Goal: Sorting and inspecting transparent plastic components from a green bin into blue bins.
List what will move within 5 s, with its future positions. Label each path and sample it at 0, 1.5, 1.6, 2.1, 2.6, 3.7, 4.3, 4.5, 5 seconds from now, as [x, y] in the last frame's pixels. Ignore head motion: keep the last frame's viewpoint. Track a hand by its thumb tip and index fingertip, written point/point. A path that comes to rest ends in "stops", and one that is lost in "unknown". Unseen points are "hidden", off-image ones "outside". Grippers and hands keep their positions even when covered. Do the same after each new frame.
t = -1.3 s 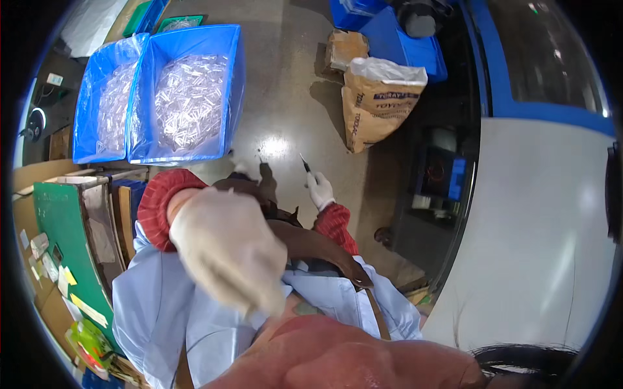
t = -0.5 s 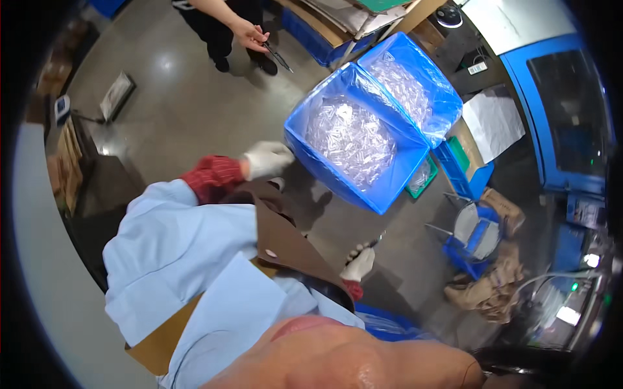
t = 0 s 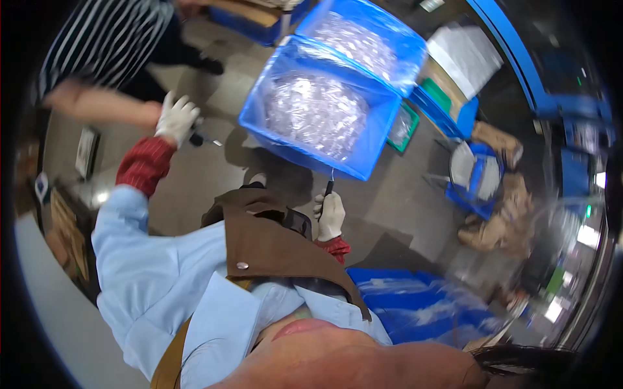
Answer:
large green plastic bin: [401, 126] [401, 126] [401, 126] [401, 126] [397, 125] [428, 154] [456, 146] stops
black trimming knife: [328, 192] [486, 134] [474, 126] [439, 115] [411, 108] [480, 126] [483, 134] [479, 136] [484, 142]
silver-bladed cutter: hidden hidden hidden hidden hidden [478, 124] [484, 134] [483, 136] [464, 138]
left hand: [192, 121]/[196, 114] [470, 151]/[468, 157] [462, 149]/[460, 155] [392, 146]/[382, 152] [390, 146]/[385, 148] [449, 180]/[446, 180] [485, 136]/[479, 134] [481, 137]/[476, 134] [487, 142]/[483, 138]
right hand: [330, 195]/[324, 190] [481, 131]/[480, 131] [471, 127]/[469, 128] [411, 107]/[411, 106] [412, 115]/[410, 114] [479, 125]/[475, 127] [486, 137]/[482, 139] [485, 137]/[481, 137] [464, 138]/[463, 139]

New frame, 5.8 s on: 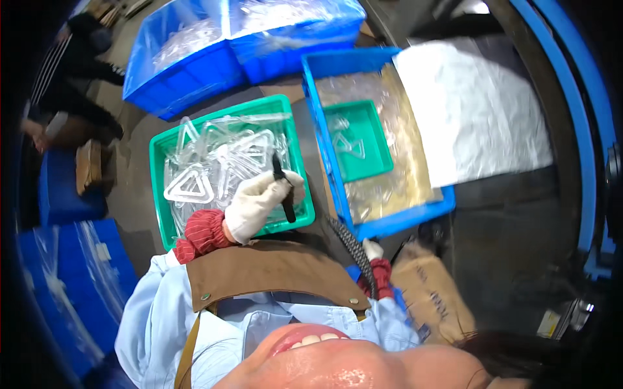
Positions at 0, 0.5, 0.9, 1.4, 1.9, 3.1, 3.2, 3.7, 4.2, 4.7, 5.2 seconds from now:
black trimming knife: [282, 187] [280, 182] [304, 184] [287, 199] [280, 188] [165, 149] [165, 146] [163, 146] [225, 118] [281, 105] [296, 107]
silver-bladed cutter: [387, 239] [401, 235] [383, 194] [398, 307] hidden [240, 32] [242, 34] [243, 40] stops
left hand: [289, 182]/[302, 182] [276, 174]/[296, 168] [279, 173]/[287, 176] [273, 182]/[300, 183] [273, 175]/[286, 176] [169, 150]/[174, 150] [167, 147]/[171, 147] [166, 146]/[175, 149] [228, 135]/[225, 113] [241, 144]/[236, 125] [226, 169]/[226, 146]
right hand: [366, 242]/[365, 248] [390, 237]/[389, 237] [385, 200]/[385, 192] [408, 301]/[404, 301] [402, 288]/[394, 294] [249, 34]/[252, 33] [251, 35]/[255, 34] [253, 24]/[259, 26] [225, 137]/[218, 118] [282, 110]/[282, 94] [277, 121]/[284, 109]

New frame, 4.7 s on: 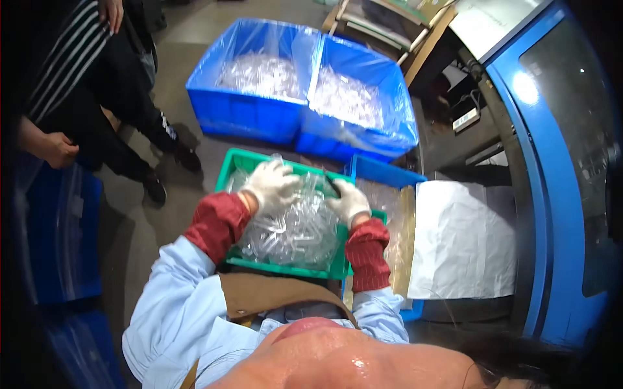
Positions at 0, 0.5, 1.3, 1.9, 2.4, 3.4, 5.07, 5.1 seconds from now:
black trimming knife: [333, 187] [352, 200] [352, 213] [362, 221] [347, 222] [321, 222] [317, 215] [317, 214]
clear plastic sprue: hidden [325, 180] [339, 185] [362, 203] [407, 278] hidden hidden hidden
clear plastic triangle: hidden hidden hidden [279, 196] [291, 213] [291, 213] [312, 250] [313, 254]
left hand: [293, 199]/[296, 182] [279, 213]/[289, 197] [289, 195]/[298, 188] [291, 201]/[294, 197] [295, 194]/[307, 208] [276, 195]/[279, 209] [301, 217]/[302, 229] [306, 223]/[307, 233]
right hand: [332, 191]/[338, 179] [337, 203]/[342, 196] [333, 215]/[329, 217] [352, 213]/[348, 212] [375, 290]/[371, 293] [319, 229]/[318, 215] [321, 227]/[315, 216] [323, 225]/[317, 214]

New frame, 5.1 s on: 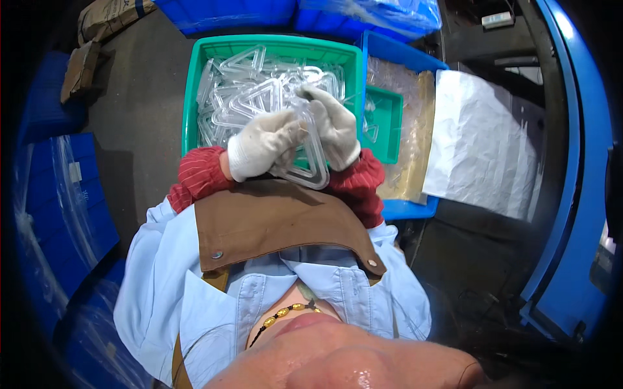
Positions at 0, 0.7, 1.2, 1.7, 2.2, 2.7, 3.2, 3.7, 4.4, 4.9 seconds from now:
black trimming knife: [306, 95] [316, 122] [321, 19] [274, 46] [326, 78] [325, 99] [326, 93] [327, 87] [341, 88] [335, 97]
clear plastic triangle: [304, 151] [285, 112] [284, 46] hidden hidden hidden hidden hidden hidden hidden
clear plastic triangle: hidden [244, 63] [244, 63] [244, 58] [266, 77] [278, 75] [286, 76] [277, 72] [292, 82] [275, 70]
left hand: [291, 108]/[294, 123] [271, 95]/[266, 113] [212, 72]/[209, 71] [236, 91]/[232, 86] [247, 58]/[258, 56] [256, 72]/[256, 64] [266, 79]/[268, 73] [257, 56]/[257, 59] [289, 81]/[286, 81] [259, 62]/[266, 67]
right hand: [315, 109]/[307, 95] [296, 124]/[305, 125] [303, 27]/[314, 40] [258, 58]/[273, 60] [318, 81]/[315, 73] [300, 98]/[300, 103] [304, 91]/[305, 77] [297, 86]/[297, 75] [312, 89]/[316, 70] [314, 86]/[308, 73]

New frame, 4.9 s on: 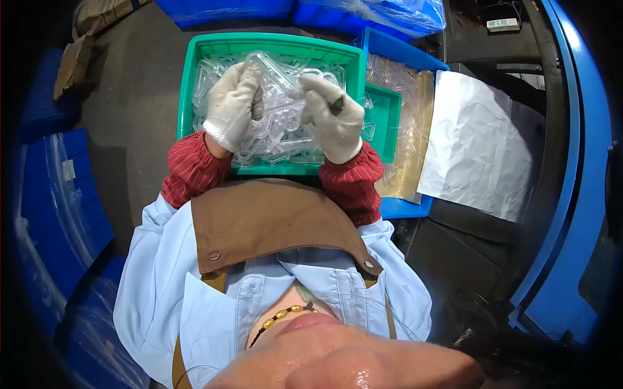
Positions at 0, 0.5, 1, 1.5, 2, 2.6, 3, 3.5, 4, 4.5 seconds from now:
black trimming knife: [336, 105] [296, 105] [309, 107] [321, 110] [313, 124] [304, 141] [351, 102] hidden hidden hidden
clear plastic triangle: [273, 80] [263, 88] [301, 130] [279, 90] hidden hidden hidden hidden hidden hidden
clear plastic triangle: hidden hidden hidden hidden hidden [295, 90] [291, 85] [269, 84] [286, 103] [292, 101]
left hand: [255, 66]/[263, 70] [246, 70]/[252, 82] [285, 97]/[291, 102] [266, 95]/[259, 112] [204, 77]/[213, 87] [258, 82]/[274, 82] [250, 84]/[261, 73] [256, 72]/[265, 73] [283, 109]/[291, 102] [281, 96]/[285, 89]
right hand: [314, 94]/[307, 78] [295, 117]/[291, 97] [322, 85]/[319, 73] [304, 100]/[300, 107] [319, 59]/[314, 50] [321, 119]/[310, 108] [323, 92]/[328, 78] [314, 113]/[309, 96] [312, 103]/[309, 87] [325, 97]/[323, 80]

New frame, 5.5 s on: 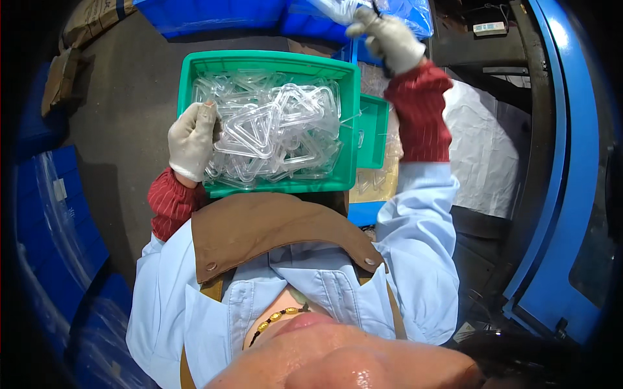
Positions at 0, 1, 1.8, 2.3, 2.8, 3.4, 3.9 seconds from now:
black trimming knife: [380, 19] [314, 153] [341, 140] [330, 121] [299, 131] [297, 121] [303, 129]
clear plastic triangle: hidden [281, 127] [297, 114] [288, 114] [264, 112] [271, 118] [267, 117]
left hand: [215, 104]/[218, 125] [260, 96]/[289, 101] [234, 97]/[263, 88] [270, 112]/[272, 98] [239, 94]/[255, 103] [251, 109]/[264, 115] [245, 105]/[262, 109]
right hand: [354, 33]/[351, 32] [308, 137]/[309, 119] [314, 126]/[318, 111] [303, 124]/[300, 106] [303, 142]/[298, 124] [299, 125]/[301, 108] [282, 130]/[286, 105]

